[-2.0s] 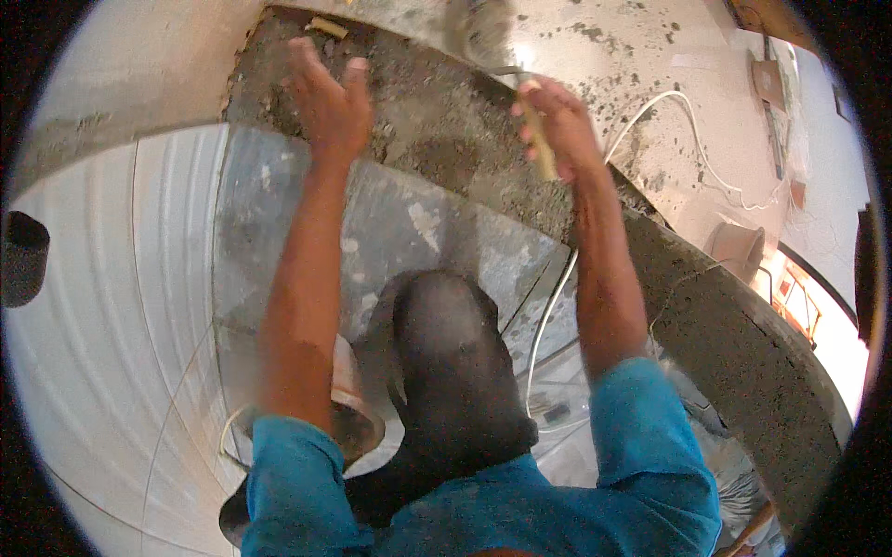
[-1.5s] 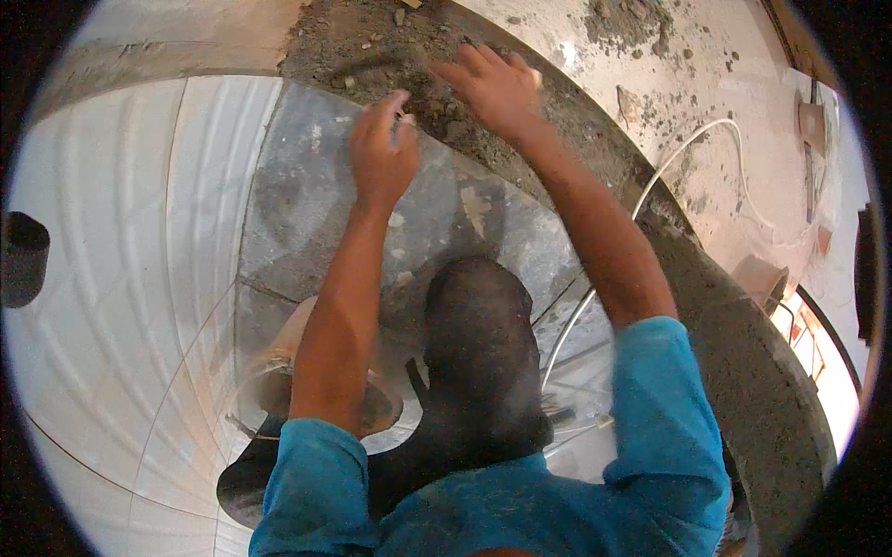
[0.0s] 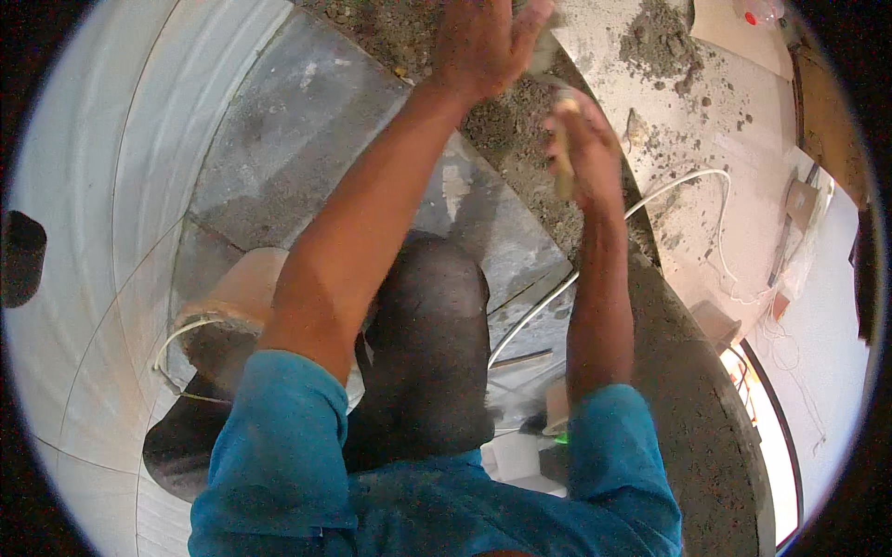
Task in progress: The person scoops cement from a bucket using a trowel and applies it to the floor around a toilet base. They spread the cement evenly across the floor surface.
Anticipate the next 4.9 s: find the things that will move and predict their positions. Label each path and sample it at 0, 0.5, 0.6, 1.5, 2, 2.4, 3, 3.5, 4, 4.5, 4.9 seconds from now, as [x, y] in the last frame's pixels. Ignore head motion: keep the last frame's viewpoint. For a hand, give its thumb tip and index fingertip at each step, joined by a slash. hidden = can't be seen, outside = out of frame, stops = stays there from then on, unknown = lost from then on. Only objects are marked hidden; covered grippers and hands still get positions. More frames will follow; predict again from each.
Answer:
steel trowel with wooden handle: [546, 67] [364, 35] [368, 35] [473, 77] [463, 73] [489, 118] [490, 32] [517, 41] [495, 55] [525, 92] [551, 133]
left hand: [545, 12]/outside [376, 96]/[333, 69] [379, 97]/[336, 69] [350, 79]/[331, 52] [371, 44]/[351, 10] outside [374, 68]/[378, 38] [338, 96]/[289, 72] [406, 63]/[369, 29] [321, 104]/[330, 74] [133, 341]/[130, 326]
right hand: [541, 104]/[539, 87] [415, 55]/[417, 46] [417, 54]/[419, 45] [507, 94]/[506, 87] [504, 103]/[508, 91] [515, 156]/[527, 140] [504, 71]/[521, 58] [553, 71]/[550, 70] [503, 89]/[517, 80] [523, 147]/[540, 136] [533, 189]/[559, 168]

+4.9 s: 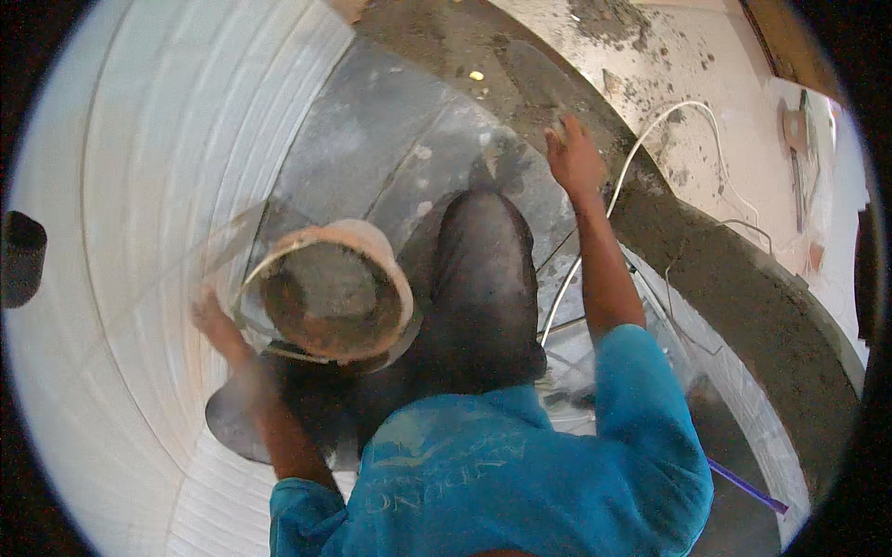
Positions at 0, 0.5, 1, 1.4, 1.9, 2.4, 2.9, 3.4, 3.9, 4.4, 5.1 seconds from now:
steel trowel with wooden handle: [546, 95] [408, 272] [337, 288] [382, 277] [397, 244] [402, 258] [440, 244] [444, 299] [407, 255] [396, 293] [405, 285]
orange bucket of cement with wire handle: [332, 295] [346, 280] [357, 286] [358, 278] [362, 271] [362, 272] [377, 280] [380, 285] [367, 268] stops
left hand: [209, 285]/[205, 284] [264, 313]/[281, 306] [278, 290]/[295, 292] [276, 276]/[289, 278] [293, 265]/[281, 269] [295, 265]/[279, 265] [324, 279]/[309, 272] [328, 281]/[311, 275] [306, 265]/[287, 255] [300, 271]/[280, 261] [297, 265]/[287, 264]
right hand: [545, 136]/[561, 120] [470, 307]/[458, 277] [394, 319]/[382, 301] [398, 308]/[401, 290] [419, 272]/[423, 246] [423, 296]/[428, 265] [466, 270]/[469, 252] [457, 316]/[462, 297] [425, 295]/[426, 274] [405, 312]/[412, 289] [426, 308]/[447, 300]

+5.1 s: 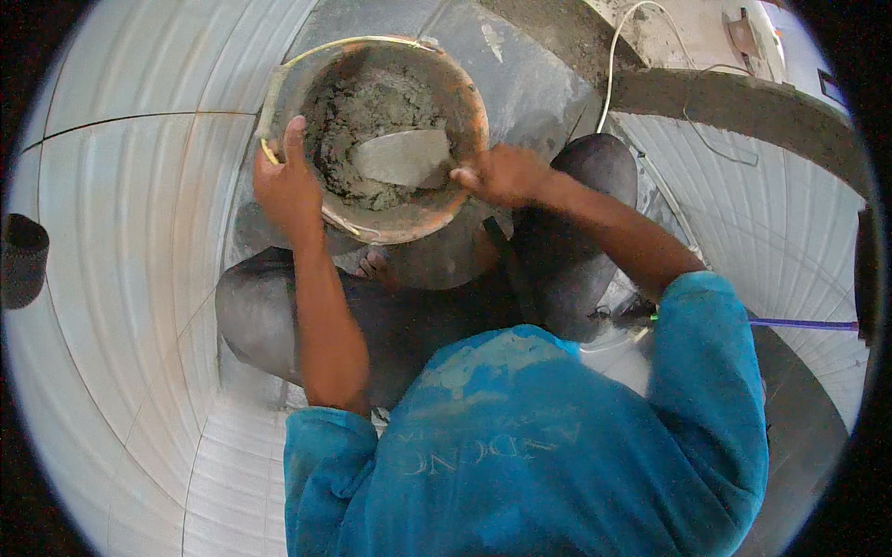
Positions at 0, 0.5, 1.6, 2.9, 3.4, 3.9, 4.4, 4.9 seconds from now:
steel trowel with wooden handle: [425, 162] [404, 180] [438, 138] [418, 183] [452, 135] [418, 194] [428, 188] [438, 176]
orange bucket of cement with wire handle: [382, 141] [372, 140] [375, 139] [381, 144] [395, 159] stops
left hand: [301, 118]/[282, 145] [284, 126]/[291, 144] [323, 120]/[288, 139] [278, 127]/[294, 136] [292, 137]/[304, 143] [295, 153]/[303, 154] [287, 138]/[305, 146] [292, 141]/[302, 141]
right hand: [457, 179]/[476, 177] [440, 195]/[448, 187] [461, 164]/[477, 161] [448, 185]/[464, 183] [476, 158]/[495, 150] [450, 203]/[468, 193] [460, 196]/[480, 180] [468, 185]/[489, 171]

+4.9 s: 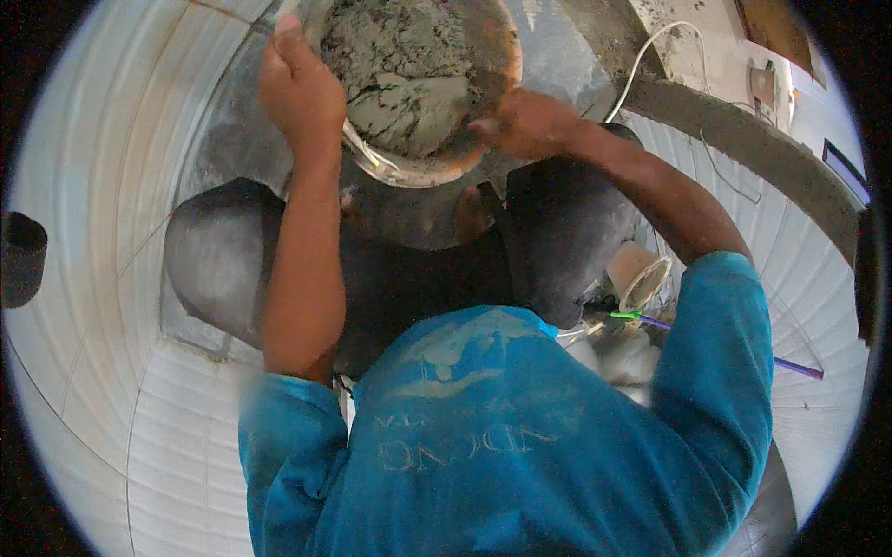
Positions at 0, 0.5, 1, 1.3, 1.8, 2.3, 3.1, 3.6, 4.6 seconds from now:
steel trowel with wooden handle: [439, 114] [422, 125] [539, 48] outside outside outside [428, 50] [468, 42] [466, 89]
orange bucket of cement with wire handle: [410, 79] [385, 77] [340, 104] [330, 111] [316, 120] [359, 95] [423, 61] [418, 59] [435, 67]
left hand: [294, 20]/[301, 34] [260, 59]/[276, 67] [225, 136]/[226, 140] [221, 144]/[216, 154] [212, 157]/[222, 166] [247, 104]/[255, 99] [340, 5]/[328, 20] [304, 14]/[316, 27] [336, 10]/[349, 38]
right hand: [473, 130]/[496, 122] [463, 139]/[483, 143] [583, 70]/[592, 86] outside/[600, 2] outside [606, 27]/[598, 22] [471, 103]/[467, 81] [504, 108]/[503, 78] [499, 128]/[499, 104]

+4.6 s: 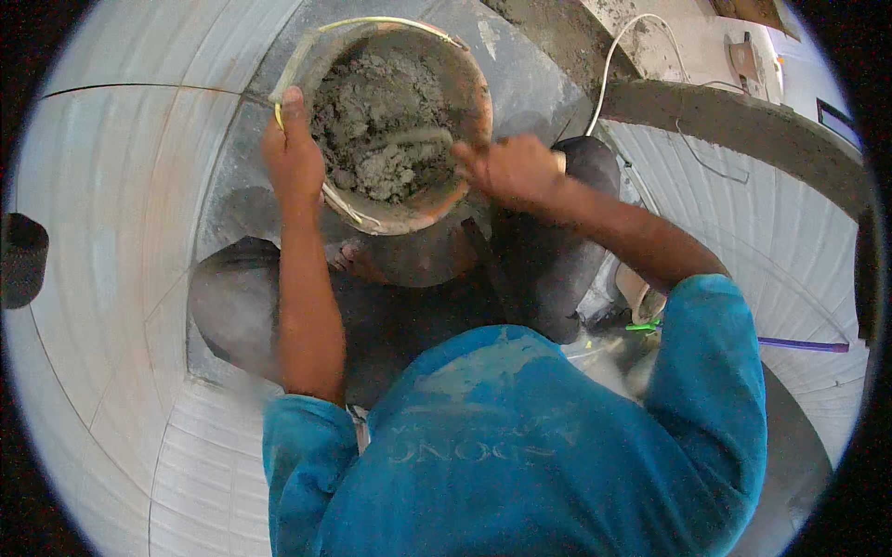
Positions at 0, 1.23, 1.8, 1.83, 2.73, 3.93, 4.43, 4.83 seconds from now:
steel trowel with wooden handle: [429, 136] [411, 171] [519, 59] [530, 53] [542, 34] [511, 18] [513, 23] [447, 17]
orange bucket of cement with wire handle: [387, 125] [372, 126] [326, 147] [324, 147] [320, 149] [328, 148] stops
left hand: [291, 92]/[311, 111] [262, 117]/[275, 120] [209, 181]/[235, 166] [210, 181]/[235, 166] [208, 181]/[232, 168] [215, 179]/[237, 167] [217, 179]/[238, 172] [217, 184]/[235, 175]
right hand: [466, 168]/[464, 145] [433, 185]/[442, 188] [543, 84]/[540, 97] [555, 74]/[551, 83] [532, 40]/[522, 51] [502, 36]/[507, 46] [490, 30]/[482, 35] [440, 23]/[437, 40]

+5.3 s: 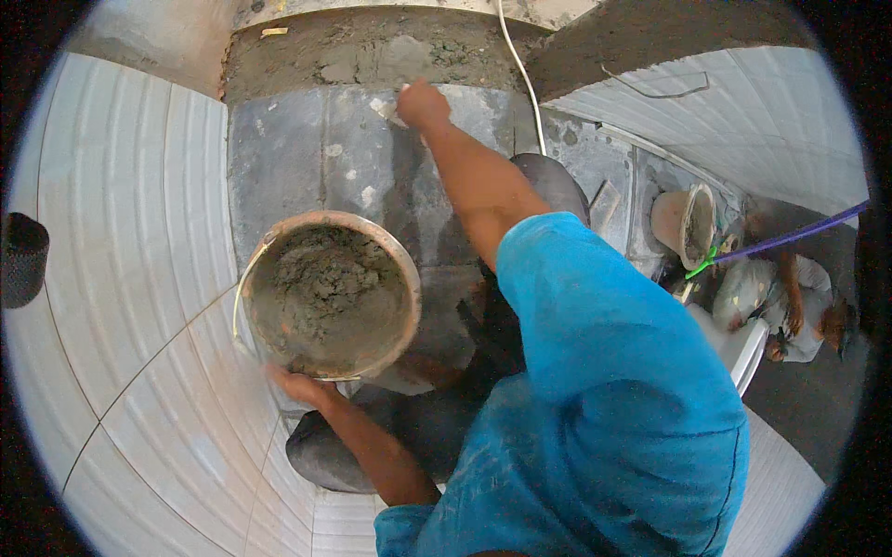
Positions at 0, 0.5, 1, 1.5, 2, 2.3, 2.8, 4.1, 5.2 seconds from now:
steel trowel with wooden handle: [406, 70] [443, 109] [341, 215] [343, 190] [345, 247] [360, 213] [378, 263] [372, 289] [383, 273]
orange bucket of cement with wire handle: [329, 295] [331, 285] [336, 285] [332, 270] [323, 289] [333, 282] [335, 287] [337, 290] [340, 294]
left hand: [264, 367]/[272, 350] [265, 355]/[269, 335] [244, 312]/[268, 304] [258, 284]/[269, 275] [271, 290]/[255, 286] [259, 292]/[267, 286] [249, 312]/[259, 287] [244, 312]/[252, 290] [252, 318]/[257, 295]
right hand: [400, 88]/[414, 89] [453, 135]/[458, 139] [382, 281]/[367, 264] [384, 206]/[377, 184] [394, 273]/[377, 245] [414, 245]/[408, 217] [418, 280]/[413, 258] [396, 287]/[426, 267] [408, 274]/[426, 242]

